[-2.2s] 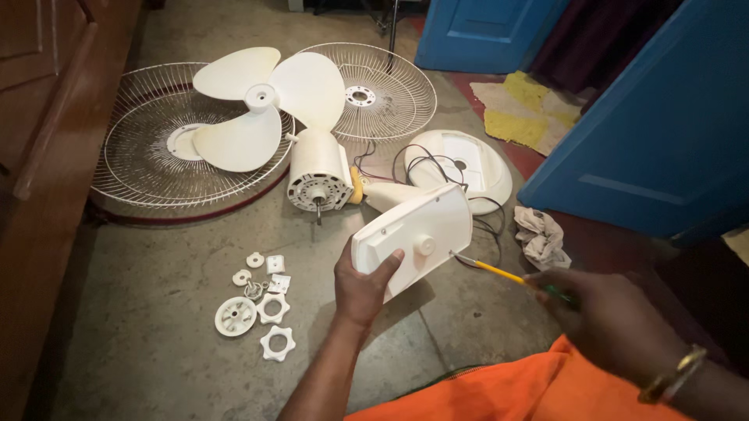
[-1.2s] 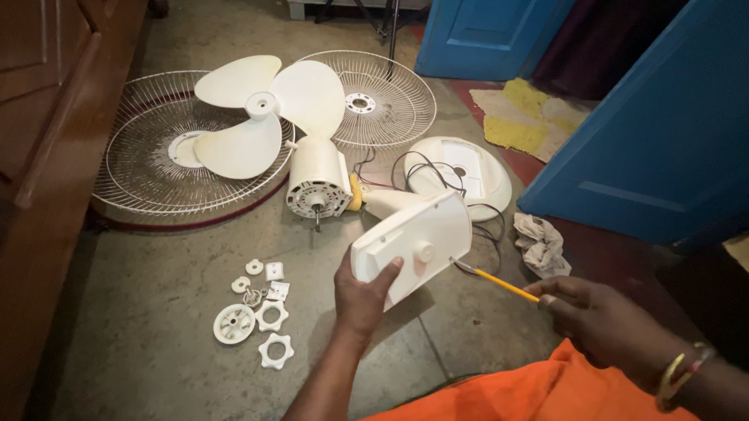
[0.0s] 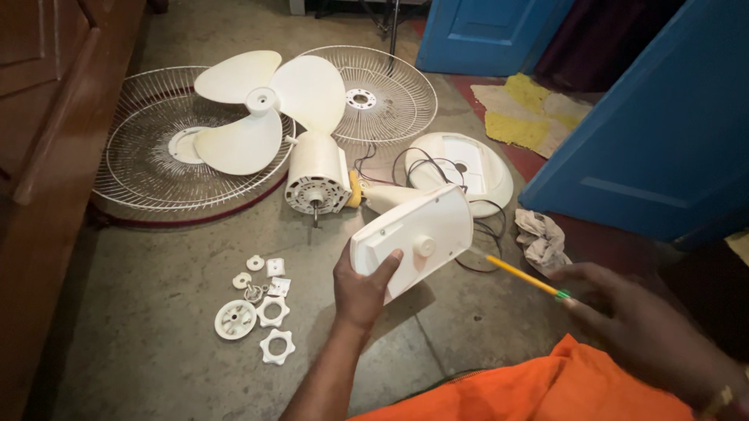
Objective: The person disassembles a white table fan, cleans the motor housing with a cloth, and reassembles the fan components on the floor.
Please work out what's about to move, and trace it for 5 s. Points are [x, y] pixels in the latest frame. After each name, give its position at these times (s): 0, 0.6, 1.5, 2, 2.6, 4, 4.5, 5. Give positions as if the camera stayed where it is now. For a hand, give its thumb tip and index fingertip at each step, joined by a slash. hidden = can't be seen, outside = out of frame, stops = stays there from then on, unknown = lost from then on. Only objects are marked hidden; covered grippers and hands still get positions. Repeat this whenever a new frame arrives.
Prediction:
yellow and green screwdriver: [538, 284] [477, 287] [478, 281] [478, 289] [475, 286] [479, 283] [484, 284] [475, 288]
left hand: [399, 253]/[384, 235] [409, 261]/[391, 242] stops
right hand: [558, 305]/[547, 287] [502, 318]/[498, 292] [500, 308]/[497, 289] [505, 310]/[501, 304] [500, 290]/[506, 307] [507, 314]/[516, 313] [518, 315]/[521, 314] [504, 313]/[508, 322]

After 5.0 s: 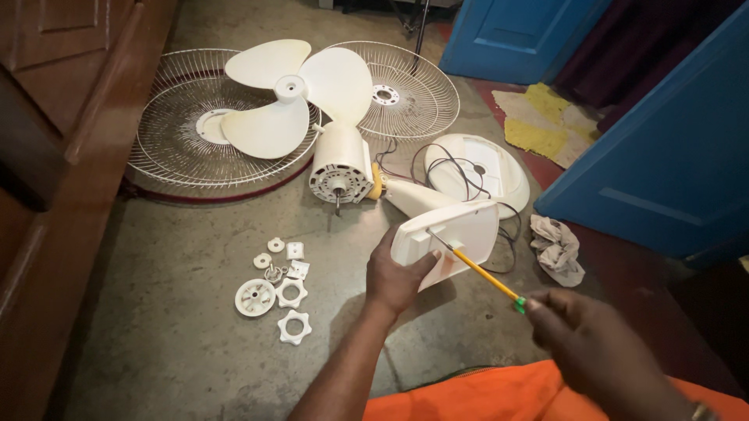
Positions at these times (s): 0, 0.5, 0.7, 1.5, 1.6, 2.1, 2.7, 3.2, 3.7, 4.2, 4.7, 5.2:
yellow and green screwdriver: [499, 285] [500, 275] [483, 273] [502, 279] [496, 278] [488, 279] [482, 274] [498, 283] [505, 294] [327, 257] [314, 259] [312, 266]
white fan stand with base: [446, 237] [443, 237] [440, 237] [442, 241] [441, 241] [437, 239] [439, 241] [442, 239] [434, 247] [432, 254] [444, 254] [444, 254]
left hand: [440, 253]/[418, 228] [437, 252]/[413, 228] [434, 253]/[412, 225] [434, 257]/[414, 228] [433, 256]/[413, 230] [430, 255]/[411, 231] [431, 256]/[411, 231] [435, 259]/[412, 230] [431, 279]/[416, 245] [388, 276]/[391, 262] [368, 372]/[359, 345] [416, 298]/[403, 271]
right hand: [527, 310]/[529, 321] [536, 315]/[535, 283] [526, 320]/[508, 285] [536, 318]/[530, 278] [530, 321]/[519, 280] [526, 302]/[509, 292] [522, 320]/[510, 285] [534, 300]/[519, 294] [538, 333]/[531, 321] [346, 275]/[345, 263] [324, 280]/[336, 268] [335, 287]/[343, 279]

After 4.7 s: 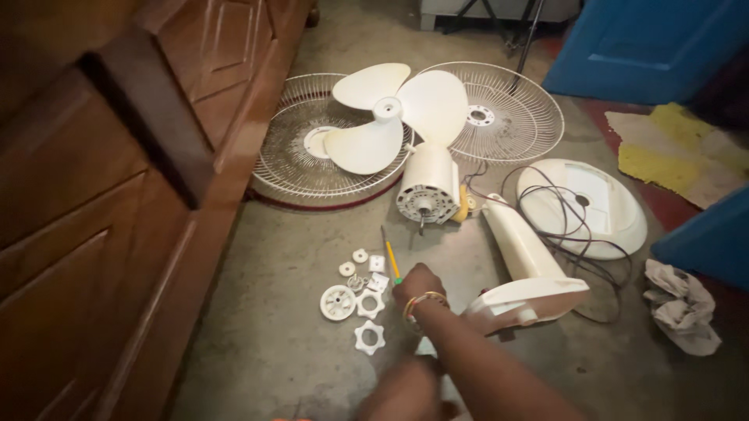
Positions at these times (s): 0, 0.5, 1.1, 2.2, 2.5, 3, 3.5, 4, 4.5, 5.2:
white fan stand with base: [527, 287] [527, 287] [527, 287] [538, 252] [553, 243] [744, 301] stops
beige cleaning cloth: [681, 306] [681, 306] [681, 306] [681, 306] [681, 306] [693, 272] [571, 244] [608, 252] [647, 241] [601, 259]
small white round cap: [360, 256] [360, 256] [360, 256] [364, 240] [363, 242] [394, 204] [538, 219] hidden hidden [439, 213]
left hand: [438, 386]/[431, 358] [496, 322]/[484, 293] [535, 316]/[525, 288] [355, 244]/[357, 235] [350, 251]/[358, 240] [394, 212]/[390, 207] [531, 224]/[528, 216] [569, 227]/[571, 222] [607, 238]/[615, 226] [436, 222]/[426, 212]
right hand: [402, 289]/[414, 279] [413, 297]/[421, 290] [689, 305]/[717, 292] [503, 257]/[532, 234] [529, 228]/[534, 243] [667, 262]/[691, 266] [580, 228]/[576, 215] [580, 241]/[572, 221] [610, 234]/[592, 225] [606, 230]/[582, 223]

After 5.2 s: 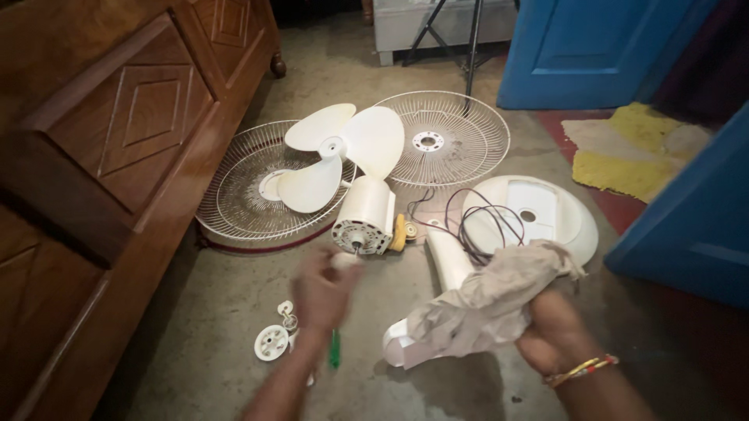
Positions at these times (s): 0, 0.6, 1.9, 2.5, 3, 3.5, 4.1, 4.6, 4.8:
beige cleaning cloth: [497, 298] [491, 281] [513, 270] [518, 263] [520, 279] [518, 283] [610, 243] [719, 284] [720, 271]
small white round cap: [344, 261] hidden [446, 268] hidden hidden hidden [427, 290] [408, 309] [409, 307]
small white round cap: [284, 308] hidden [496, 261] hidden hidden hidden [458, 278] [431, 300] [432, 301]
left hand: [353, 267]/[343, 257] [293, 309]/[277, 304] [480, 252]/[471, 265] [506, 262]/[498, 265] [513, 269]/[509, 272] [520, 270]/[505, 269] [446, 274]/[446, 280] [423, 298]/[417, 305] [424, 297]/[417, 304]
right hand: [518, 261]/[497, 255] [558, 240]/[506, 238] [523, 289]/[487, 256] [513, 272]/[502, 263] [518, 268]/[508, 255] [524, 265]/[505, 259] [674, 220]/[675, 196] outside outside

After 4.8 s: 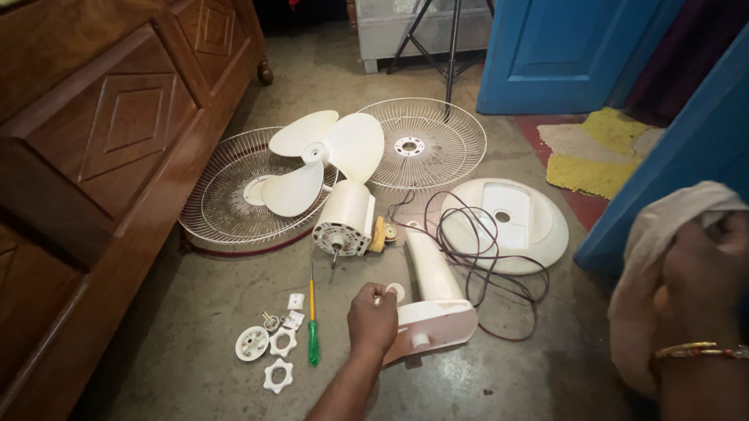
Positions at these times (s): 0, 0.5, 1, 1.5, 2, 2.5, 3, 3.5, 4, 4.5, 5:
white fan stand with base: [438, 306] [438, 306] [438, 306] [438, 306] [438, 306] [438, 306] [438, 306] [437, 300] [436, 311] [425, 315] [404, 303]
white fan motor housing: [345, 220] [345, 220] [345, 220] [345, 220] [345, 220] [345, 220] [345, 220] [343, 215] [339, 221] [329, 213] [339, 117]
beige cleaning cloth: [661, 257] [507, 303] [539, 303] [627, 331] stops
small white round cap: [378, 301] [380, 298] [381, 296] [383, 293] [396, 291] hidden hidden hidden hidden hidden hidden
small white round cap: [396, 292] [396, 298] [396, 294] [404, 289] [427, 283] hidden hidden hidden hidden hidden hidden
left hand: [391, 290]/[386, 298] [393, 293]/[390, 299] [392, 292]/[388, 297] [402, 288]/[396, 293] [425, 285]/[418, 285] [438, 283]/[432, 271] [378, 247]/[377, 260] [383, 220]/[385, 242] [372, 222]/[379, 224] [362, 213]/[367, 215] [376, 174]/[381, 168]
right hand: [683, 218]/[694, 203] [424, 302]/[428, 302] [554, 273]/[558, 273] [508, 273]/[521, 262] [436, 286]/[431, 283] [435, 279]/[412, 281] [454, 263]/[471, 269] [429, 299]/[455, 297] [429, 318]/[444, 307] [422, 334]/[423, 303] [402, 321]/[430, 269]

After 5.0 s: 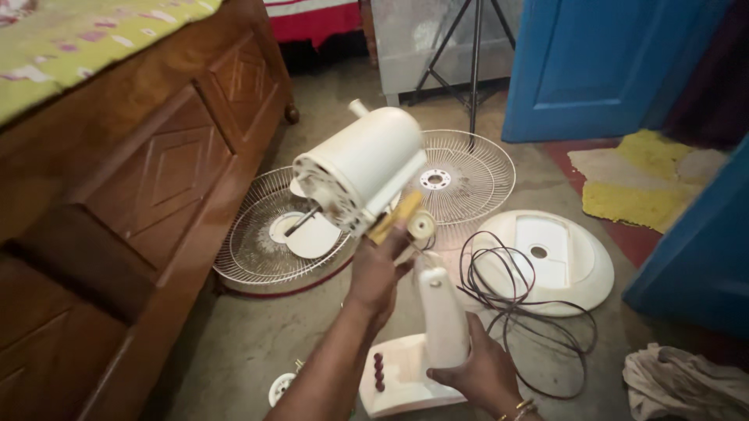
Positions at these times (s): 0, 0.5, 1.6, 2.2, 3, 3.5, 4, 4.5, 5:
white fan stand with base: [433, 357] [443, 379] [473, 387] [465, 385] [463, 382] [449, 386] [457, 376] stops
white fan motor housing: [360, 167] [453, 194] [497, 220] [467, 200] [453, 197] [466, 196] [456, 198] [447, 203] [444, 203]
small white round cap: hidden hidden hidden hidden hidden hidden hidden [532, 310] [529, 292]
left hand: [399, 224]/[404, 215] [464, 283]/[463, 259] [496, 296]/[487, 266] [489, 279]/[478, 249] [468, 245]/[473, 238] [473, 257]/[477, 251] [462, 246]/[466, 239] [464, 251]/[457, 237] [464, 254]/[455, 237]
right hand: [431, 376]/[460, 317] [455, 387]/[465, 314] [464, 354]/[503, 276] [464, 345]/[480, 295] [458, 348]/[475, 299] [458, 363]/[469, 305] [507, 325]/[504, 306] [540, 318]/[527, 293] [541, 292]/[535, 285]

